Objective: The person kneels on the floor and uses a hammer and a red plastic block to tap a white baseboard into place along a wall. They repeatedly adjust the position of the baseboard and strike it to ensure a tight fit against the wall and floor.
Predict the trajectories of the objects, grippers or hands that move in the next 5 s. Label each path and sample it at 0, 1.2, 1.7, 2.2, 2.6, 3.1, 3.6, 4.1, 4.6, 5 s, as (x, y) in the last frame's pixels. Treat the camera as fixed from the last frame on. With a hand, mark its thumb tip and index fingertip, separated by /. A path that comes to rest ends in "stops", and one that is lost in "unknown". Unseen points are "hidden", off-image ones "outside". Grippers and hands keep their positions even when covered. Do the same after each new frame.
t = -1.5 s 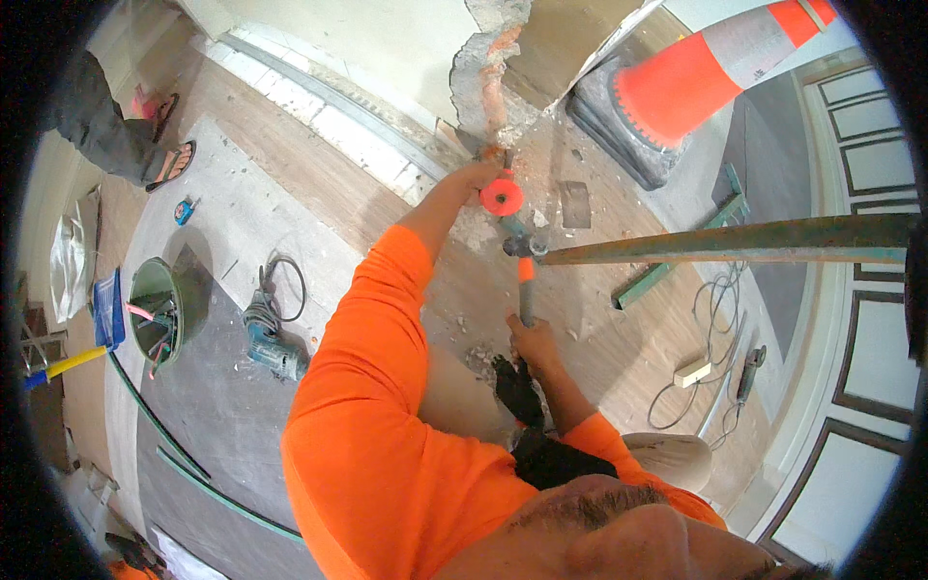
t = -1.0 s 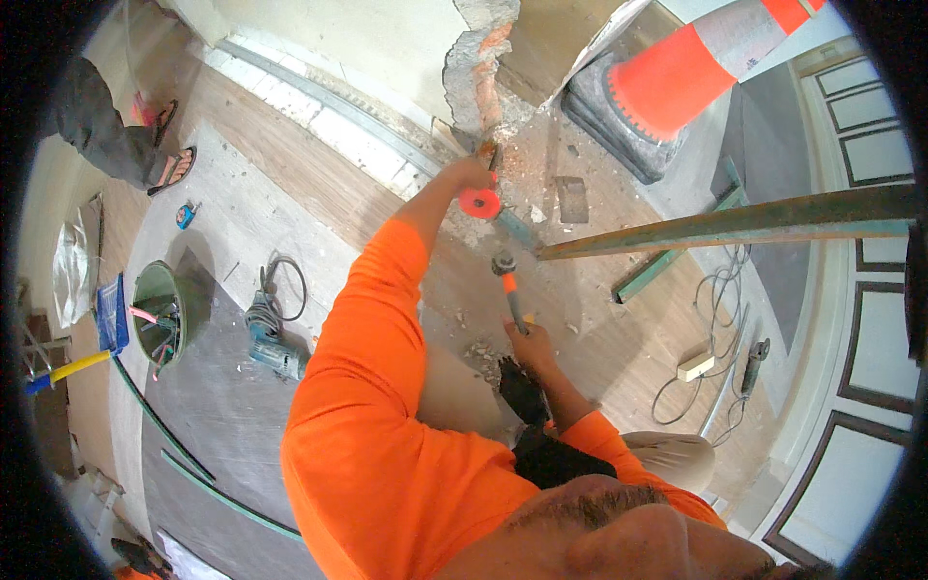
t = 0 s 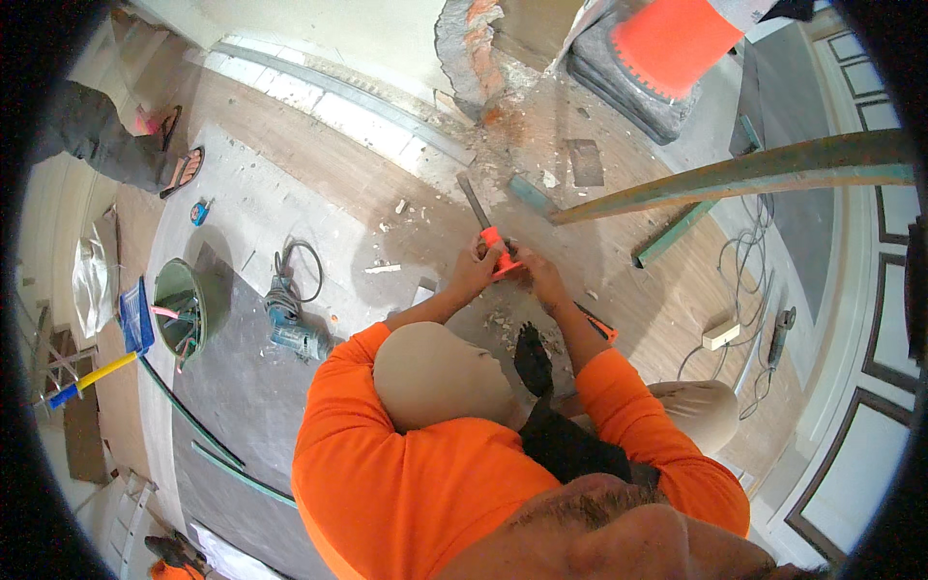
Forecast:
chisel with red hand guard: (487, 231) (580, 141) (560, 146) (554, 156) (578, 171) (631, 198) (603, 270) (608, 283) (582, 281) (570, 275)
left hand: (502, 246)/(499, 237) (413, 269)/(372, 225) (414, 271)/(374, 225) (416, 270)/(374, 225) (405, 262)/(371, 218) (458, 262)/(429, 238) (535, 344)/(505, 322) (482, 372)/(462, 360) (479, 455)/(465, 452) (445, 459)/(401, 450)
right hand: (515, 261)/(515, 249) (595, 160)/(590, 144) (576, 160)/(568, 143) (569, 164)/(557, 151) (598, 175)/(593, 167) (630, 215)/(636, 207) (606, 287)/(603, 273) (615, 289)/(614, 271) (590, 287)/(585, 267) (589, 284)/(585, 263)

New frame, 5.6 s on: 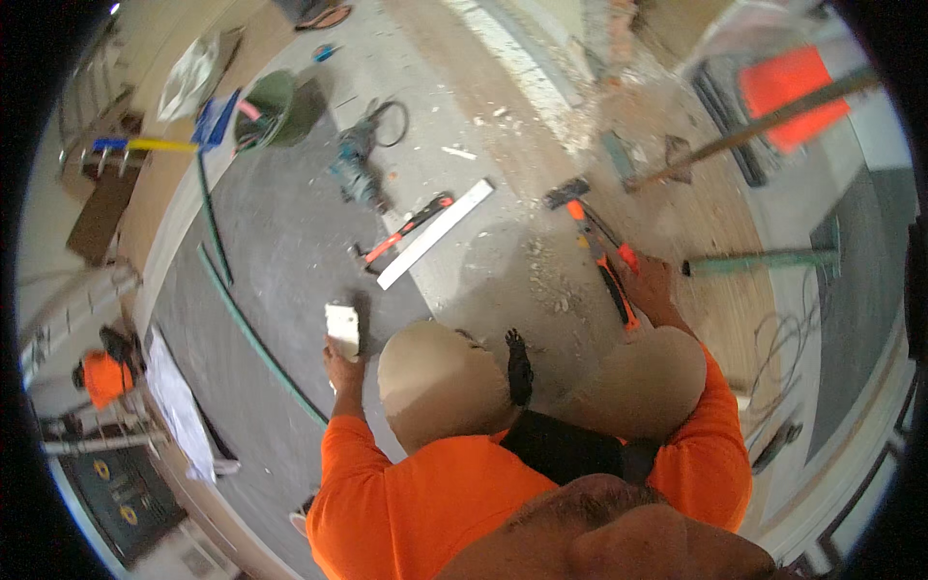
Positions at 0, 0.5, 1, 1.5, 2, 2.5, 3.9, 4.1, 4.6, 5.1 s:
white plasterboard strip: (342, 348) (334, 339) (337, 319) stops
flat brown scraper plate: (677, 158) (677, 158) (677, 158) (677, 158) (671, 152) (682, 110) (611, 85) (610, 86) (608, 113) (604, 112)
left hand: (362, 356)/(323, 336) (356, 323)/(322, 314) (438, 251)/(426, 226) (437, 251)/(429, 215) (504, 215)/(498, 154) stops
right hand: (624, 268)/(635, 253) (640, 282)/(643, 262) (641, 281)/(643, 272) (677, 206)/(684, 199) (667, 171)/(683, 165) (689, 124)/(693, 119) (635, 107)/(617, 96) (631, 109)/(616, 102) (623, 129)/(613, 124) (622, 128)/(608, 121)

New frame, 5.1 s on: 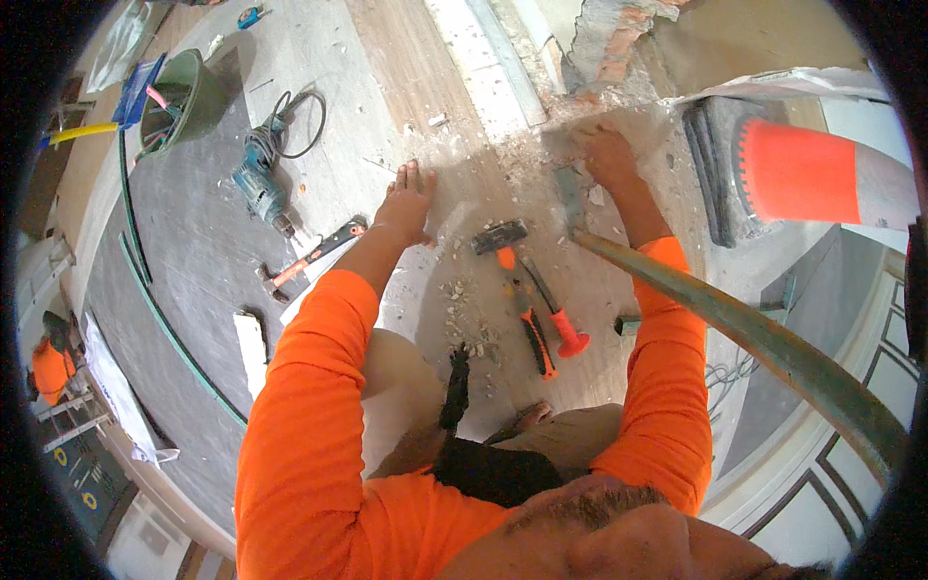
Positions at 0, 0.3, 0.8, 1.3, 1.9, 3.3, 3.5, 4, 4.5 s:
short silver metal channel: (318, 284) (318, 284) (318, 284) (323, 292) (435, 245) (563, 150) (557, 150) (488, 267) (423, 239)
flat brown scraper plate: (566, 142) (644, 180) (620, 297) (605, 323) hidden hidden hidden (598, 347) (598, 347)
left hand: (425, 246)/(428, 172) (426, 244)/(430, 171) (384, 197)/(382, 166) (338, 289)/(322, 263) (438, 215)/(420, 172) (584, 159)/(562, 139) (567, 144)/(550, 82) (411, 229)/(443, 204) (403, 266)/(388, 238)
right hand: (583, 154)/(568, 142) (640, 200)/(646, 183) (628, 303)/(632, 299) (618, 299)/(628, 279) (490, 285)/(510, 273) (569, 170)/(555, 166) (570, 184)/(556, 177) (546, 238)/(529, 247) (556, 300)/(565, 291)

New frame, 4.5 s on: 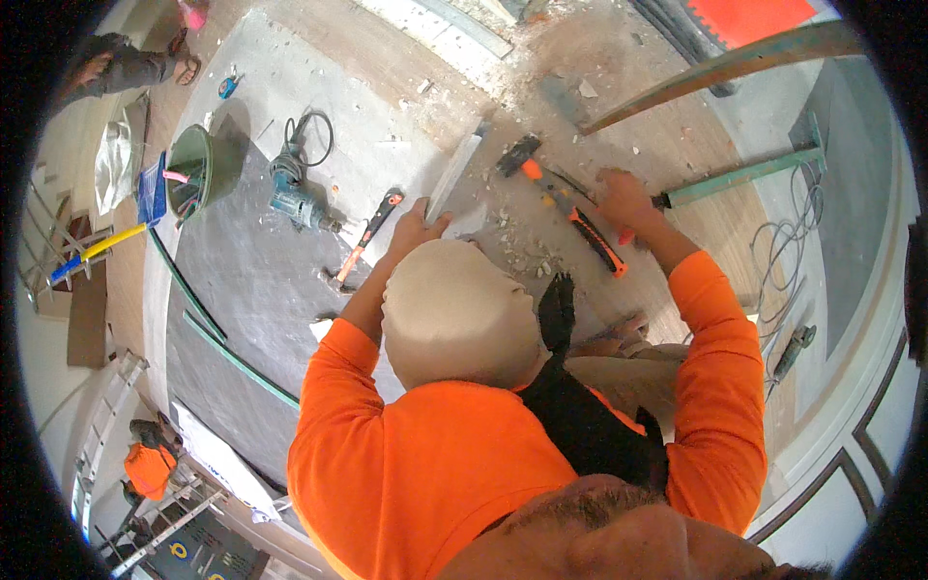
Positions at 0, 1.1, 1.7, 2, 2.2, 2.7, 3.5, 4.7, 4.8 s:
claw hammer with orange handle: (364, 241) (379, 196) (457, 192) (499, 191) (526, 192) (589, 194) (573, 177) (593, 168) (582, 169)
short silver metal channel: (451, 175) (361, 168) (470, 126) (506, 149) (444, 111) (470, 181) (482, 184) stops
left hand: (447, 216)/(426, 200) (389, 217)/(370, 208) (477, 170)/(460, 158) (486, 186)/(476, 167) (451, 171)/(441, 162) (469, 215)/(443, 210) stops
right hand: (598, 197)/(603, 187) (503, 217)/(513, 227) (466, 150)/(462, 179) (490, 144)/(484, 157) (502, 173)/(503, 181) (586, 200)/(592, 190) (574, 185)/(575, 177) (585, 176)/(585, 164) (582, 181)/(585, 173)

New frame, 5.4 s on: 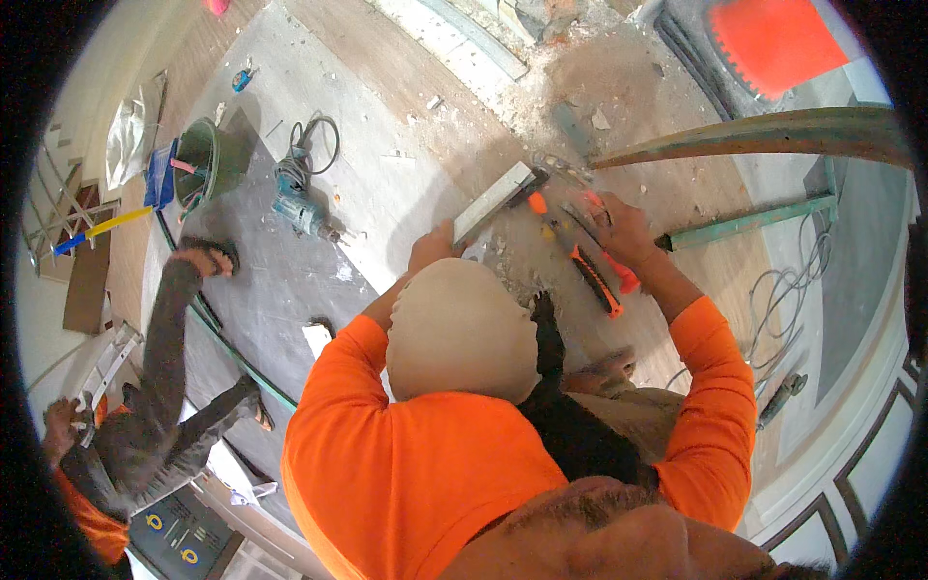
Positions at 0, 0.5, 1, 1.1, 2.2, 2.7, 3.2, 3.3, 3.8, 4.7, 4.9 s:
claw hammer with orange handle: (599, 207) (594, 209) (587, 199) (594, 204) (543, 253) stops
short silver metal channel: (483, 209) (480, 210) (479, 212) (483, 208) (463, 147) (490, 162) (595, 82) (613, 72) (608, 65) (611, 68) (611, 74)
left hand: (469, 243)/(449, 234) (468, 245)/(450, 237) (464, 246)/(447, 236) (465, 247)/(449, 236) (467, 178)/(467, 183) (458, 145)/(485, 124) (452, 115)/(428, 83) (448, 120)/(424, 92) (445, 132)/(425, 109) stops
right hand: (590, 211)/(596, 202) (590, 216)/(592, 205) (585, 212)/(591, 206) (589, 212)/(595, 206) (532, 198)/(529, 208) (505, 133)/(486, 157) (578, 83)/(577, 87) (590, 75)/(591, 80) (597, 64)/(601, 69) (601, 68)/(602, 71) (601, 71)/(602, 75)

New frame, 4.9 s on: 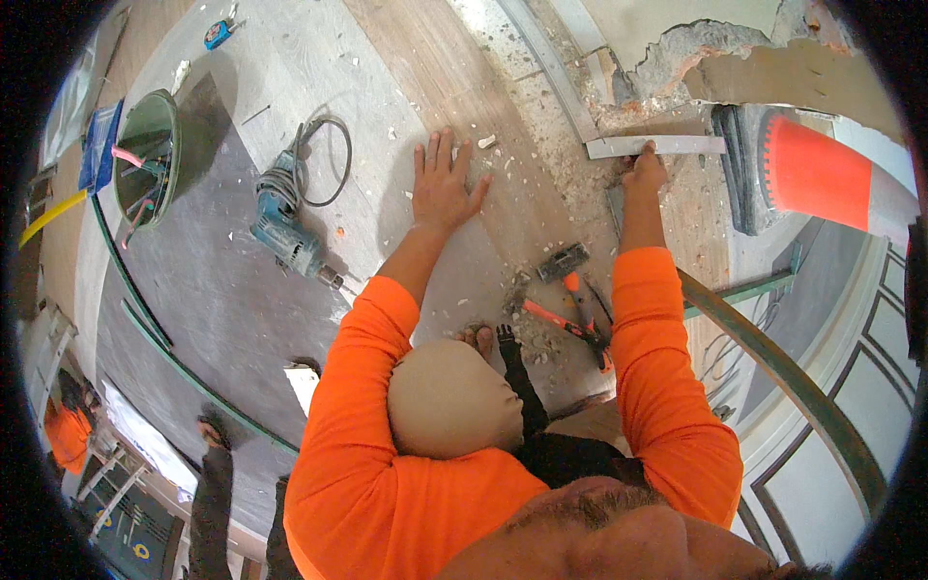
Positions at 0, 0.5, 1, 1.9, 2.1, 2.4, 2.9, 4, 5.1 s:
left hand: (486, 176)/(466, 142) (486, 174)/(467, 143) (488, 176)/(468, 142) (491, 174)/(470, 141) (492, 173)/(470, 140) (495, 177)/(473, 140) (575, 176)/(536, 106) (596, 159)/(555, 107) (588, 157)/(549, 111)
right hand: (648, 139)/(645, 140) (634, 137)/(638, 139) (626, 137)/(628, 137) (635, 147)/(636, 144) (636, 148)/(637, 144) (638, 150)/(640, 145) (631, 142)/(630, 137) (632, 146)/(633, 142) (626, 151)/(629, 149)

